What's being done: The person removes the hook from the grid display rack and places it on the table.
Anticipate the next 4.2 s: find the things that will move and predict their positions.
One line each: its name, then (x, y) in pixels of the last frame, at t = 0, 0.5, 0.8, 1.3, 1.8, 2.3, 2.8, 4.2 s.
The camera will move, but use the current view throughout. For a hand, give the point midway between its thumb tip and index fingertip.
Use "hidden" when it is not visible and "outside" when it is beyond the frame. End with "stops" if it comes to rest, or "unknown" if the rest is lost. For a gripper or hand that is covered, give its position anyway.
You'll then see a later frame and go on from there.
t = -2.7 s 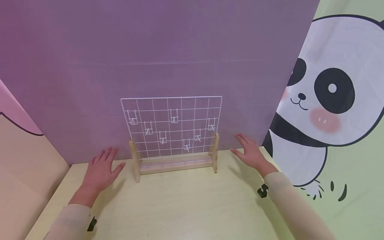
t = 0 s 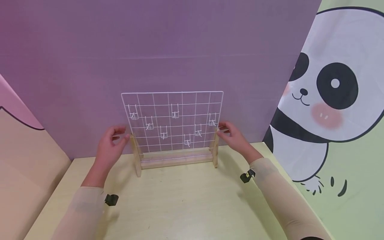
white wire hook: (134, 115) (134, 115) (134, 115) (134, 115) (134, 114) (134, 112) (131, 113) (130, 131)
left hand: (124, 131) (125, 124) (127, 120) (128, 118) (130, 117) (128, 112) (123, 113) (124, 130)

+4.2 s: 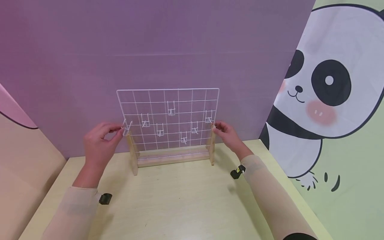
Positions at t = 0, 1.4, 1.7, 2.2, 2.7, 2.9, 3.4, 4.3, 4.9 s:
white wire hook: (126, 129) (140, 145) (142, 149) (145, 157) (147, 160) (148, 162) (148, 164) (148, 168) (149, 168)
left hand: (120, 128) (133, 146) (135, 151) (138, 157) (141, 161) (141, 162) (141, 165) (141, 169) (142, 172)

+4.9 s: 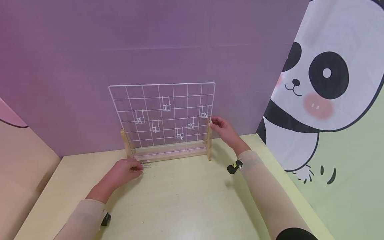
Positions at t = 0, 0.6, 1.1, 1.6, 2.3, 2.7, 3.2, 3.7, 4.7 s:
left hand: (139, 170) (139, 172) (139, 171) (139, 170) (138, 149) (136, 136) (134, 124) (135, 123) (133, 119)

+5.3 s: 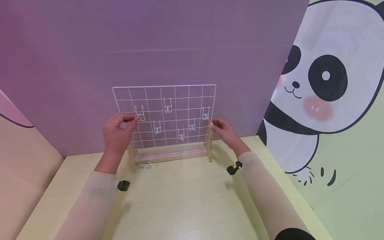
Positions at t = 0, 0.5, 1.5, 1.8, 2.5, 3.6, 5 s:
white wire hook: (140, 115) (139, 120) (138, 129) (138, 133) (144, 138) (153, 148) (160, 160)
left hand: (133, 118) (133, 123) (131, 132) (131, 135) (136, 140) (146, 150) (154, 160)

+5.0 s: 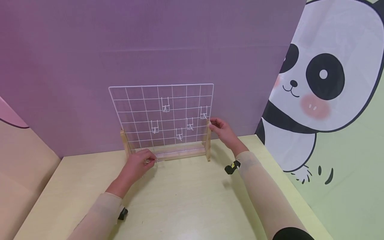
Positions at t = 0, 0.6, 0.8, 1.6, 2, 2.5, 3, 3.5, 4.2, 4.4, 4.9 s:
left hand: (152, 160) (152, 162) (152, 163) (153, 166) (153, 168) (152, 169) (152, 169) (151, 160) (148, 140) (148, 137) (151, 133)

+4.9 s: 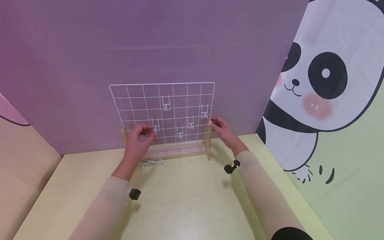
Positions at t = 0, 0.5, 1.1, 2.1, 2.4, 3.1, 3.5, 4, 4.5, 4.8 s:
white wire hook: (156, 127) (156, 126) (155, 125) (154, 123) (154, 123) (157, 125) (159, 128) (162, 132) (165, 135) (166, 137)
left hand: (151, 131) (152, 131) (152, 131) (150, 125) (149, 125) (151, 128) (153, 131) (155, 135) (157, 138) (158, 139)

